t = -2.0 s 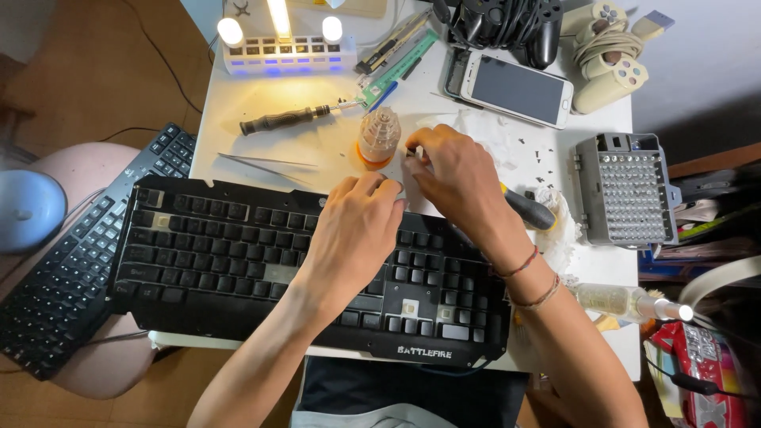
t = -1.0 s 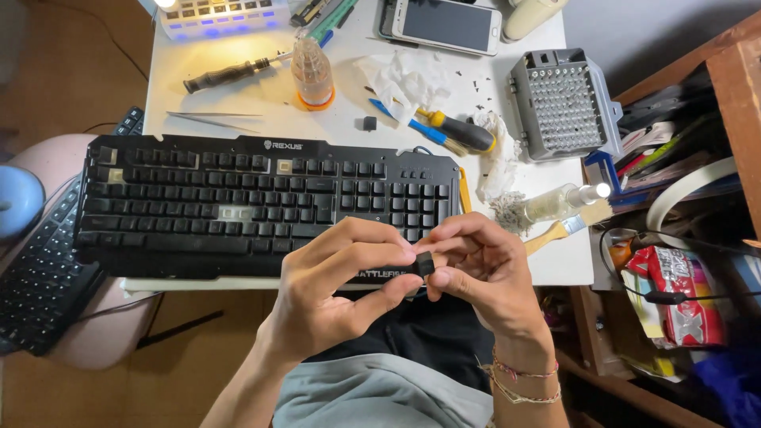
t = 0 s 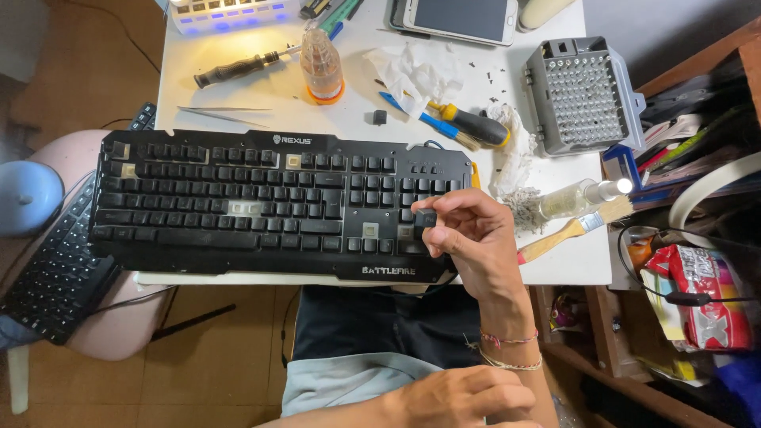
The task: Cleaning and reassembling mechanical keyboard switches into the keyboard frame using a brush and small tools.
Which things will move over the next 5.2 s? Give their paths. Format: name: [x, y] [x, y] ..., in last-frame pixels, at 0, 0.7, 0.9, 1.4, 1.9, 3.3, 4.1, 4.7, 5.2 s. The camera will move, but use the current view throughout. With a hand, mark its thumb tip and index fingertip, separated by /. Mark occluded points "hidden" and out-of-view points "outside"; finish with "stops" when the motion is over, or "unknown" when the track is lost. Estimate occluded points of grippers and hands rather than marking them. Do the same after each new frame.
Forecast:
small black keycap: [426, 219] [409, 208] [416, 205] [407, 218] [427, 224] [468, 204] [504, 202] [480, 210] [372, 197]
left hand: [514, 420]/[522, 427] [552, 396]/[544, 405] [543, 379]/[537, 389] [554, 385]/[535, 389] [542, 379]/[533, 383] [559, 402]/[534, 382] [446, 261]/[422, 186] [374, 224]/[397, 248] [360, 206]/[355, 178]
right hand: [426, 233]/[438, 213] [413, 220]/[419, 200] [422, 214]/[421, 197] [413, 225]/[414, 207] [430, 233]/[437, 217] [473, 214]/[471, 192] [508, 209]/[504, 190] [486, 220]/[479, 194] [377, 209]/[381, 183]

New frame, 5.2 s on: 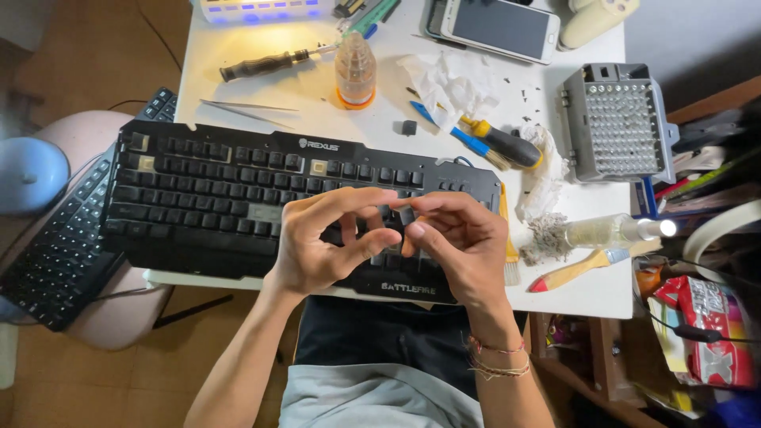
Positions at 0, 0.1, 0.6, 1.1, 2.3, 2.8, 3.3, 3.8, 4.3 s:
small black keycap: [405, 216] [393, 213] [389, 212] [388, 212] [388, 213] [387, 214] [385, 219] [348, 215] [307, 162]
left hand: [398, 229]/[395, 199] [394, 222]/[393, 203] [379, 208]/[383, 197] [378, 207]/[382, 198] [377, 209]/[382, 201] [378, 209]/[383, 201] [374, 228]/[376, 208] [341, 226]/[333, 204] [303, 168]/[301, 154]
right hand: [410, 229]/[416, 203] [396, 226]/[403, 197] [392, 228]/[400, 202] [389, 227]/[399, 202] [389, 229]/[397, 205] [389, 229]/[396, 206] [384, 228]/[387, 204] [356, 228]/[361, 212] [354, 188]/[355, 172]

